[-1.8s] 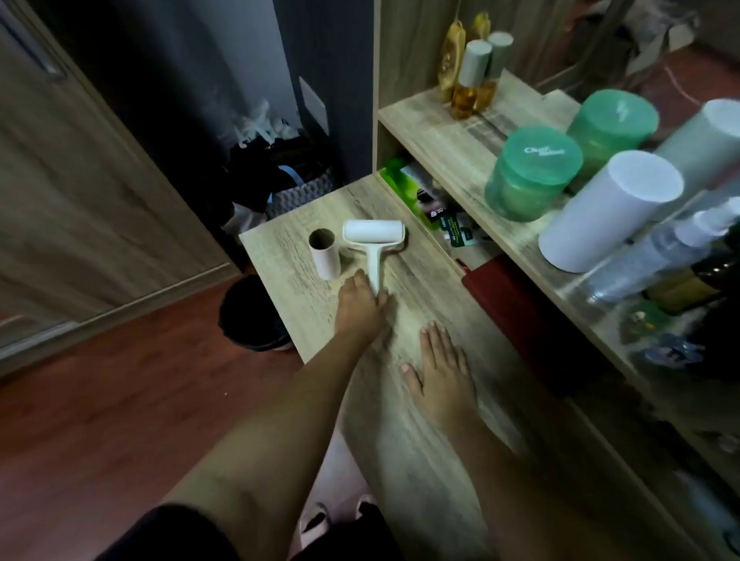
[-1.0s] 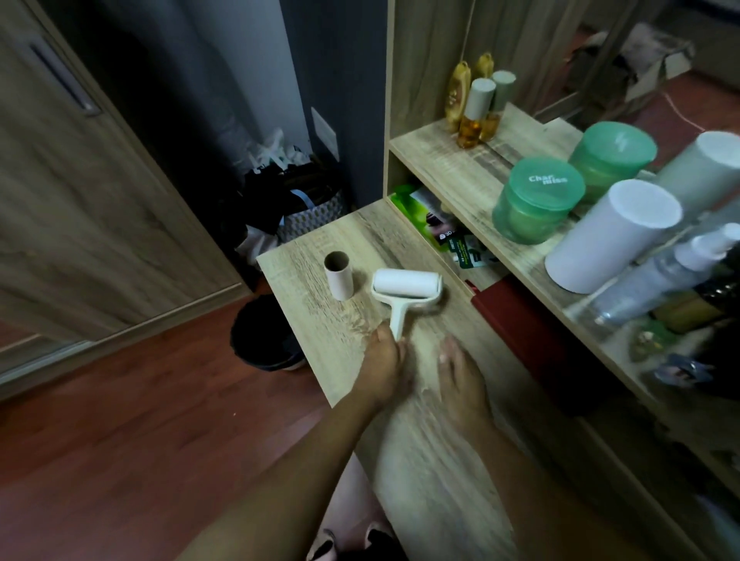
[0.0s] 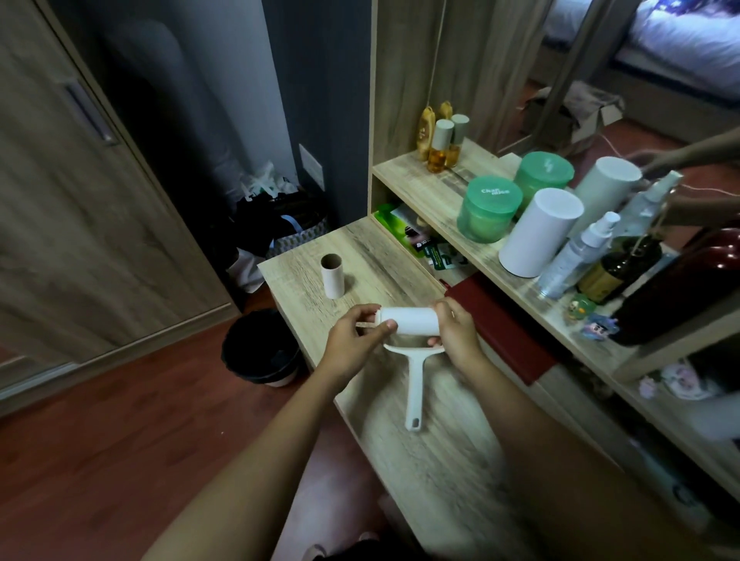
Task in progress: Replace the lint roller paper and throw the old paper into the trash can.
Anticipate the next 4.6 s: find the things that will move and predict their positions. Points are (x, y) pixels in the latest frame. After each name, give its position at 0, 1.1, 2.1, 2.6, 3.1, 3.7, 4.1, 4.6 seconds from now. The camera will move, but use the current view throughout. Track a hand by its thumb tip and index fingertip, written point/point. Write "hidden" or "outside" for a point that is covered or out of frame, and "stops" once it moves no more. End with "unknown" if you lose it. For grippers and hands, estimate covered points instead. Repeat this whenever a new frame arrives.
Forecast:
white lint roller handle: (416, 360) (425, 358) (421, 375) (425, 356) (421, 356) (426, 359) (426, 366) (437, 399)
white lint paper roll: (408, 320) (417, 312) (402, 323) (391, 318) (384, 315) (385, 319) (376, 317) (378, 311)
left hand: (392, 322)/(383, 310) (402, 309)/(393, 292) (390, 312)/(383, 296) (384, 319)/(378, 315) (383, 317)/(387, 304) (383, 317)/(385, 306) (375, 313)/(377, 302) (376, 310)/(377, 299)
right hand: (437, 307)/(425, 310) (450, 295)/(438, 304) (432, 304)/(423, 307) (431, 296)/(413, 287) (425, 288)/(406, 280) (429, 291)/(410, 286) (437, 298)/(425, 283) (451, 353)/(438, 353)

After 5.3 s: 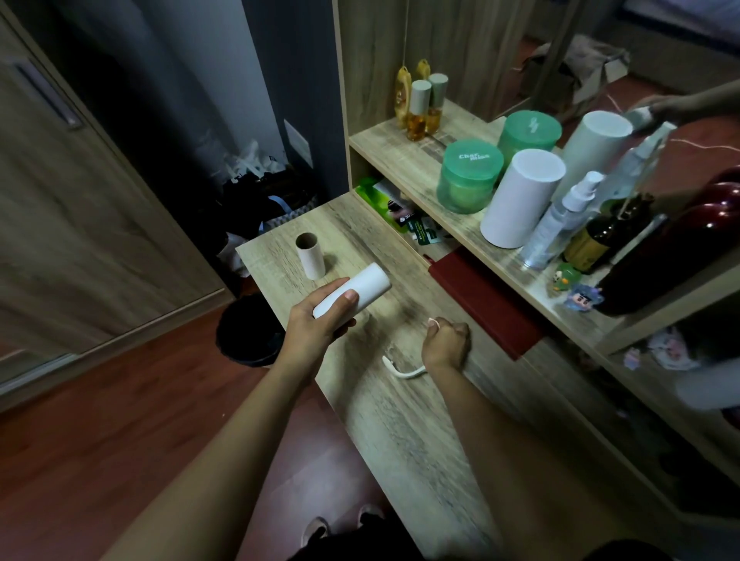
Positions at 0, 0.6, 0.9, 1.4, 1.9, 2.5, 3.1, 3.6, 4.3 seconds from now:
white lint roller handle: (417, 372) (437, 369) stops
white lint paper roll: (353, 294) (354, 315) (353, 315) (348, 314) (340, 310) (367, 316) (395, 284) (392, 279) (326, 267)
round white end cap: hidden hidden (385, 302) (402, 305) (404, 315) stops
round white end cap: hidden hidden hidden hidden hidden (339, 320) (344, 307) (375, 335) (374, 334)
left hand: (351, 292)/(352, 279) (355, 314)/(355, 304) (354, 316)/(356, 306) (350, 312)/(351, 302) (342, 311)/(341, 303) (368, 324)/(352, 311) (359, 305)/(343, 302) (380, 347)/(378, 317) (289, 332)/(286, 309)
right hand: (434, 321)/(437, 323) (385, 296)/(377, 285) (381, 312)/(378, 292) (398, 320)/(394, 295) (406, 325)/(394, 299) (383, 332)/(364, 297) (402, 304)/(400, 268) (400, 296)/(394, 262) (328, 287)/(340, 259)

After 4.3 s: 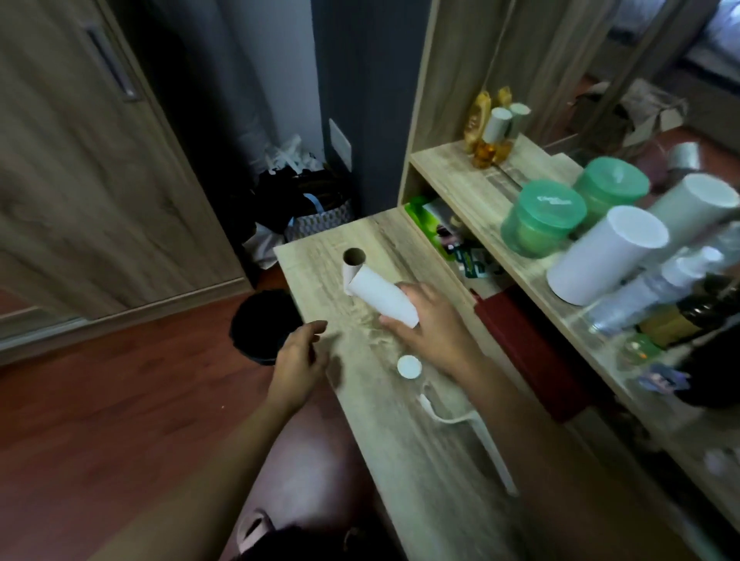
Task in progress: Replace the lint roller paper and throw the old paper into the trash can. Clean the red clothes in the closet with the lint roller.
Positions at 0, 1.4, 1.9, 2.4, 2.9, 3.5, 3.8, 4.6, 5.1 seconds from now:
white lint paper roll: (384, 296) (289, 351) (285, 338) stops
white lint paper roll: (353, 266) (353, 266) (353, 266) (353, 266) (353, 266) (353, 266) (353, 266) (371, 294) (391, 322)
round white end cap: (444, 350) (444, 350) (444, 350) (444, 350) (444, 350) (443, 352) (442, 352) (444, 324) (429, 327)
left hand: (324, 352)/(324, 326) (244, 313)/(233, 306) (238, 319)/(237, 311) (218, 279)/(213, 271) (211, 242)/(213, 232) (355, 264)/(331, 234) (379, 272)/(367, 232) (356, 281)/(341, 260) (367, 310)/(370, 306)
right hand: (380, 317)/(393, 286) (264, 336)/(277, 339) (267, 343)/(284, 329) (238, 303)/(256, 293) (213, 278)/(241, 259) (415, 347)/(418, 327) (450, 364)/(433, 330) (438, 329)/(441, 296) (428, 341)/(433, 311)

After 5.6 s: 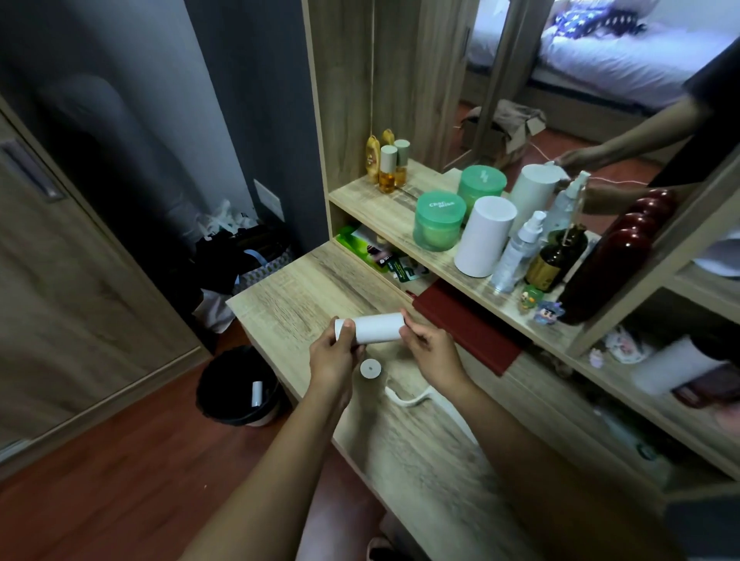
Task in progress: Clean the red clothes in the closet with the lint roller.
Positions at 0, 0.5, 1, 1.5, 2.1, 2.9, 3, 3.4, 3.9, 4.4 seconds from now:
white lint roller handle: (434, 394) (434, 394) (434, 394) (434, 394) (434, 394) (434, 394) (434, 394) (434, 394) (420, 371) (409, 356)
white lint paper roll: (371, 329) (392, 333) (422, 340) (415, 334) (399, 322) (354, 313) (353, 319) (356, 335) (346, 337) (360, 351)
round white end cap: (404, 325) hidden hidden hidden hidden (377, 335) (375, 340) (379, 348) (367, 358) hidden
round white end cap: (370, 368) (370, 368) (373, 367) (389, 309) (374, 301) hidden hidden hidden hidden hidden
left hand: (349, 323)/(348, 321) (378, 313)/(365, 299) (369, 376)/(369, 381) (386, 312)/(388, 311) (368, 304)/(373, 301) (360, 300)/(342, 289) (358, 304)/(341, 297) (357, 317)/(343, 316) (354, 325)/(335, 312) (372, 344)/(364, 317)
right hand: (403, 332)/(403, 314) (394, 358)/(403, 323) (426, 357)/(432, 326) (415, 353)/(419, 323) (398, 341)/(402, 305) (372, 340)/(375, 310) (371, 341)/(376, 314) (423, 347)/(437, 339) (412, 364)/(419, 381) (397, 351)/(422, 369)

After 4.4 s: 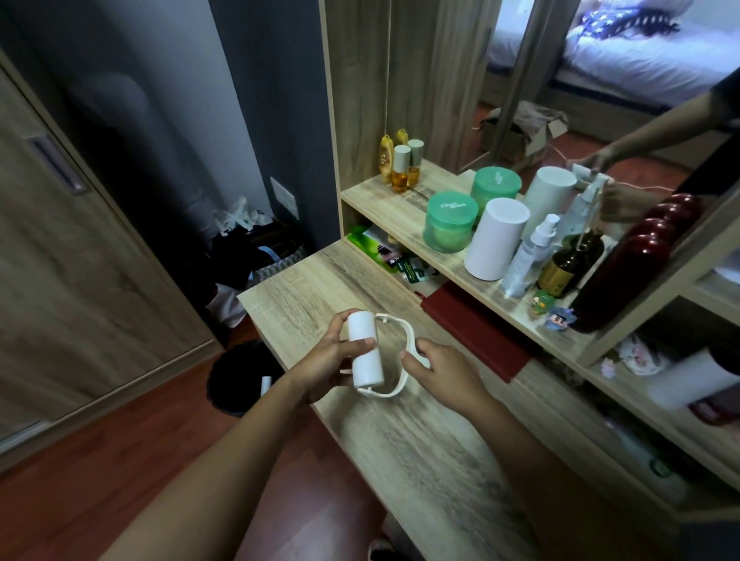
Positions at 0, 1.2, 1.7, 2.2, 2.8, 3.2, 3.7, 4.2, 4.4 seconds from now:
white lint roller handle: (413, 356) (376, 347) (361, 348) (342, 364) (333, 360) (318, 366) (310, 372) (313, 345) (313, 349)
white lint paper roll: (364, 349) (352, 335) (345, 327) (340, 329) (335, 327) (331, 326) (334, 318) (345, 287) (343, 291)
left hand: (376, 343)/(369, 316) (374, 329)/(354, 296) (365, 328)/(349, 290) (361, 336)/(345, 290) (347, 310)/(341, 305) (345, 311)/(337, 305) (349, 305)/(343, 292) (335, 277)/(301, 226) (277, 243)/(259, 211)
right hand: (401, 352)/(425, 370) (398, 319)/(401, 331) (386, 302)/(388, 320) (374, 301)/(374, 318) (375, 322)/(378, 362) (368, 325)/(372, 369) (368, 327)/(369, 371) (377, 310)/(360, 354) (379, 311)/(363, 355)

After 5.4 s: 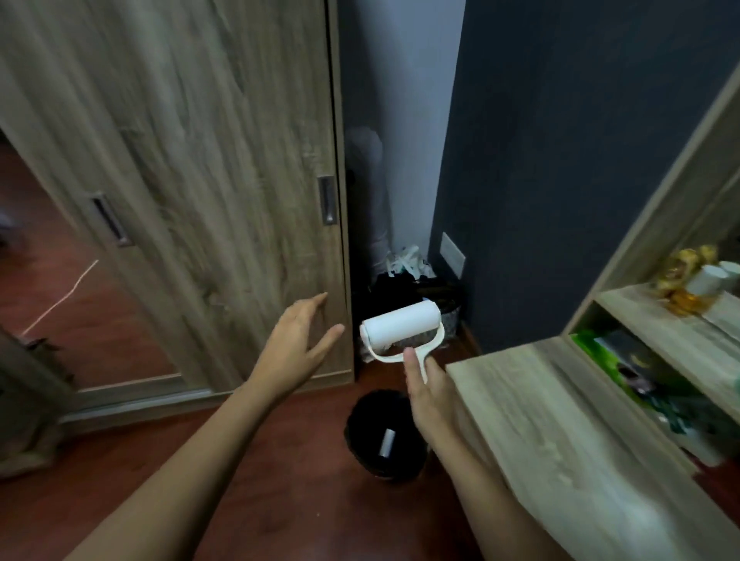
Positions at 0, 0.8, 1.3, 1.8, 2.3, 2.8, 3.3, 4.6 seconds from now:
white lint roller handle: (419, 355) (380, 215) (372, 199) (311, 193) (228, 183) (188, 185) (180, 179) (154, 144)
white lint paper roll: (400, 324) (374, 196) (365, 182) (302, 175) (217, 165) (176, 168) (169, 160) (138, 132)
wooden sliding wardrobe door: (214, 191) (240, 142) (246, 138) (161, 139) (38, 140) outside outside outside
red polo shirt: hidden hidden hidden hidden (195, 133) (195, 133) (195, 133) (158, 135)
left hand: (341, 326)/(325, 294) (326, 222)/(329, 212) (321, 212)/(312, 216) (259, 218)/(251, 225) (158, 225)/(149, 232) (100, 230)/(92, 238) (120, 195)/(115, 200) (32, 69)/(28, 80)
right hand: (408, 348)/(405, 377) (371, 212)/(368, 227) (360, 198)/(358, 210) (299, 189)/(300, 204) (216, 181)/(220, 200) (178, 185)/(182, 203) (172, 176)/(173, 193) (147, 143)/(157, 153)

